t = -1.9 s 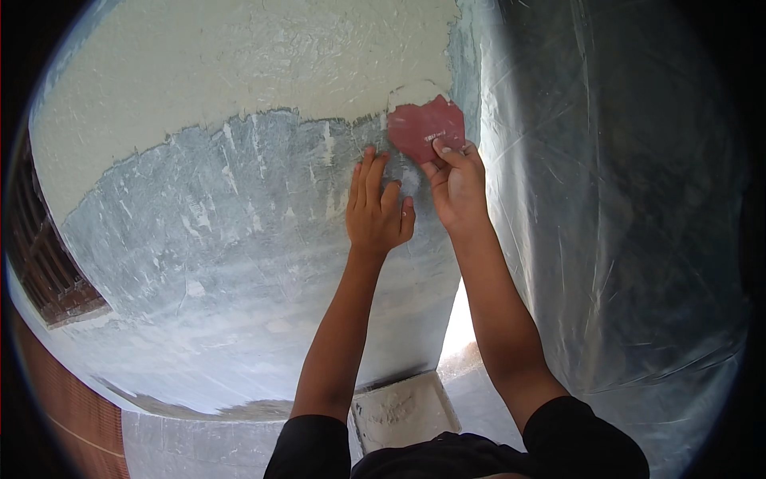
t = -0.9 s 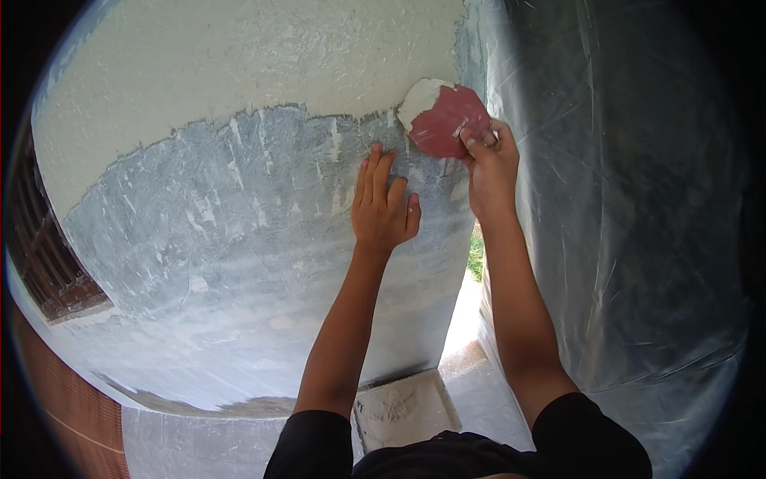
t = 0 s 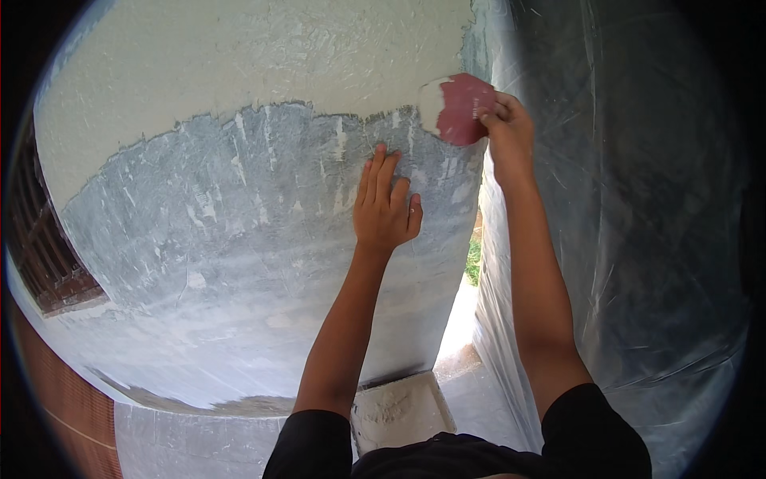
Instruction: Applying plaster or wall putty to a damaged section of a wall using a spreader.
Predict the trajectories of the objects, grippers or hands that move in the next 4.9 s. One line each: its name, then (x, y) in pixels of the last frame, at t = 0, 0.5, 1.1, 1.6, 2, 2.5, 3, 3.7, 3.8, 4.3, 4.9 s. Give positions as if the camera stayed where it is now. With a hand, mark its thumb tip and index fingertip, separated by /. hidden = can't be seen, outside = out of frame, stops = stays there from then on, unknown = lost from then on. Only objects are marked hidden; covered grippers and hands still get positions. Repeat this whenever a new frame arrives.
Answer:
red plastic putty spreader: (458, 109) (459, 114) (453, 130) (472, 157) (475, 242) (433, 356) (435, 401) (426, 395) (426, 395) (419, 399) (451, 313)
left hand: (412, 192)/(402, 181) (411, 193)/(403, 182) (408, 193)/(401, 180) (407, 191)/(403, 175) (418, 278)/(415, 266) (407, 422)/(407, 412) (412, 450)/(411, 438) (408, 432)/(404, 419) (409, 432)/(404, 420) (396, 428)/(391, 417) (401, 333)/(394, 321)
right hand: (478, 111)/(479, 94) (481, 122)/(484, 105) (466, 148)/(473, 140) (482, 174)/(488, 166) (488, 261)/(495, 249) (442, 358)/(442, 352) (439, 398)/(443, 397) (430, 390)/(434, 388) (430, 391)/(434, 389) (428, 395)/(425, 392) (465, 316)/(465, 309)

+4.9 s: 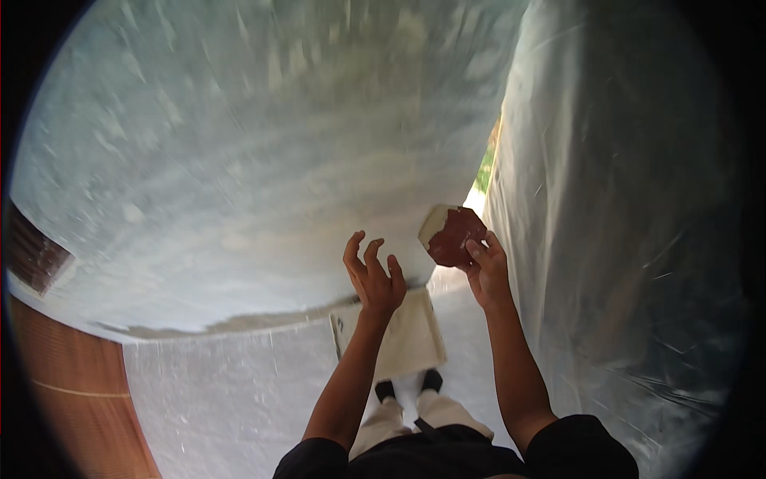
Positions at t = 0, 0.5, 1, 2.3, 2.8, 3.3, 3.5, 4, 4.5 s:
red plastic putty spreader: (452, 235) (531, 42) hidden outside hidden hidden hidden hidden hidden
left hand: (388, 256)/(379, 240) (412, 99)/(415, 68) (401, 59)/(405, 26) (405, 61)/(401, 33) stops
right hand: (469, 241)/(469, 232) (553, 68)/(563, 68) unknown

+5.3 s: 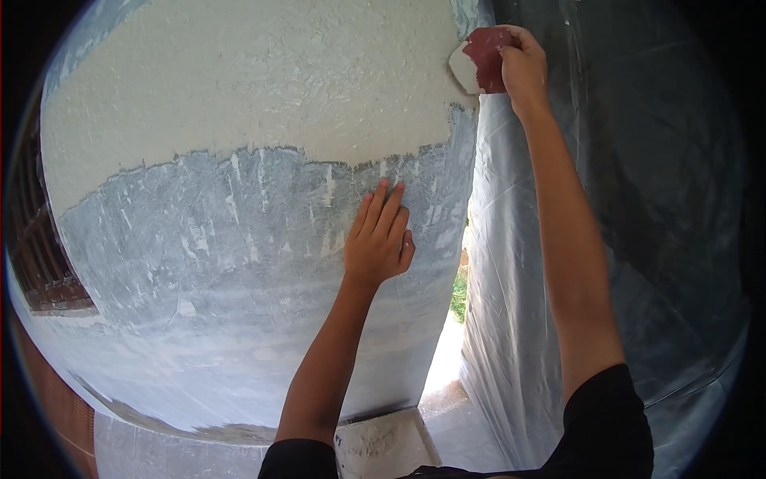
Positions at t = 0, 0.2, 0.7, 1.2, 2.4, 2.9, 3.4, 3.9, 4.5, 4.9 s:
red plastic putty spreader: (482, 60) (456, 69) (483, 65) (481, 77) (462, 286) (414, 396) (417, 435) (407, 434) (405, 443) (409, 435)
left hand: (401, 232)/(400, 213) (400, 231)/(399, 213) (402, 232)/(401, 214) (403, 231)/(402, 213) (412, 338)/(414, 326) (389, 461)/(392, 450) outside/(386, 474) (390, 473)/(387, 462) (388, 476)/(384, 464) (380, 470)/(377, 458)
right hand: (494, 50)/(486, 30) (480, 54)/(471, 34) (502, 54)/(495, 38) (502, 62)/(496, 49) (479, 295)/(478, 285) (423, 395)/(421, 392) (420, 434)/(424, 432) (411, 430)/(415, 430) (410, 438)/(412, 438) (418, 431)/(413, 429)

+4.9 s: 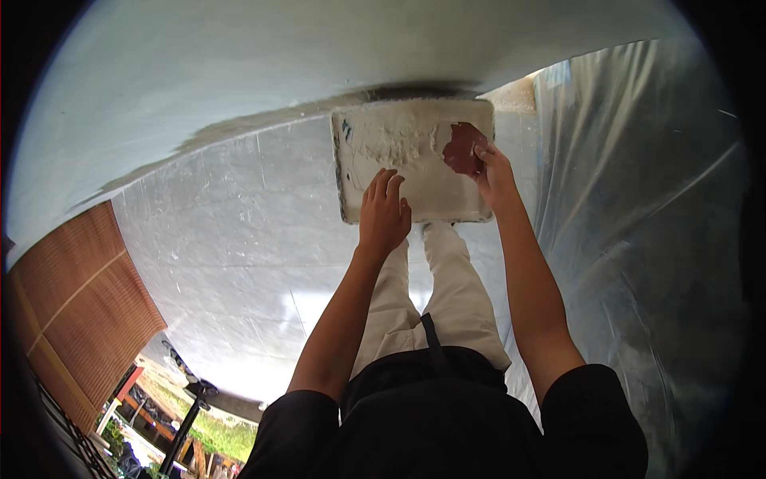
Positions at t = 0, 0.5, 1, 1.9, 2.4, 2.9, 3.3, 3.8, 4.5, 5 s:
red plastic putty spreader: (461, 147) (627, 47) hidden hidden hidden hidden hidden hidden hidden hidden
left hand: (401, 202)/(401, 179) (490, 53)/(517, 7) unknown
right hand: (477, 147)/(469, 139) (656, 89)/(638, 49) unknown

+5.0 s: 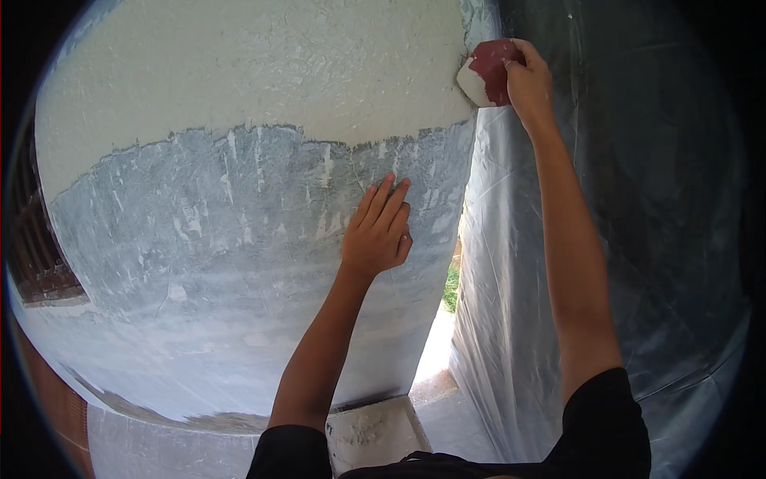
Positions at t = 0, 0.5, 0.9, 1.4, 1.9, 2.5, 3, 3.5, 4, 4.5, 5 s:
red plastic putty spreader: (490, 73) (490, 69) (484, 55) (466, 55) (479, 68) (485, 68) (485, 84) (485, 92) (478, 108) (492, 127) (483, 120)
right hand: (505, 62)/(499, 43) (501, 54)/(491, 36) (492, 41)/(481, 23) (480, 36)/(468, 20) (491, 54)/(481, 39) (497, 55)/(489, 40) (502, 73)/(498, 57) (508, 85)/(506, 73) (501, 106)/(501, 98) (508, 126)/(507, 116) (503, 125)/(502, 113)

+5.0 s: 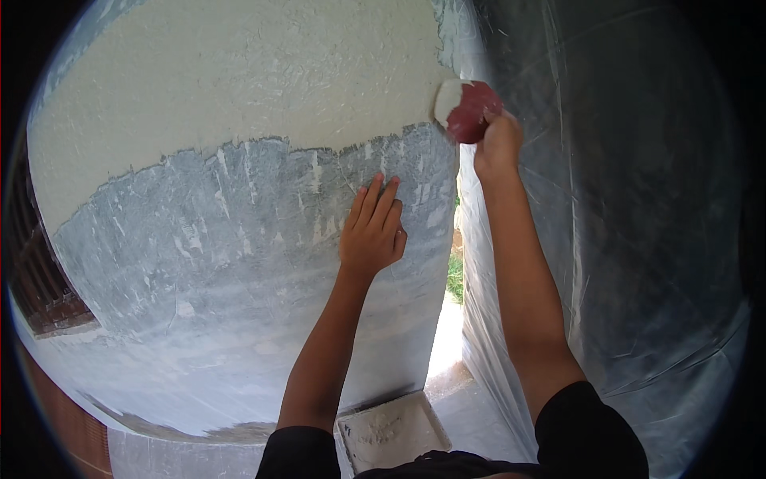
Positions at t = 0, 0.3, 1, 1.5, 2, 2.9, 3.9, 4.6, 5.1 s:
red plastic putty spreader: (467, 111) (474, 114) (472, 76) (451, 58) (444, 70) (447, 71) (480, 99) (472, 108) (459, 129)
right hand: (486, 114)/(485, 102) (489, 111)/(491, 104) (485, 65)/(483, 54) (464, 36)/(450, 24) (452, 48)/(437, 39) (457, 49)/(445, 43) (501, 90)/(495, 82) (493, 110)/(489, 103) (475, 141)/(478, 134)

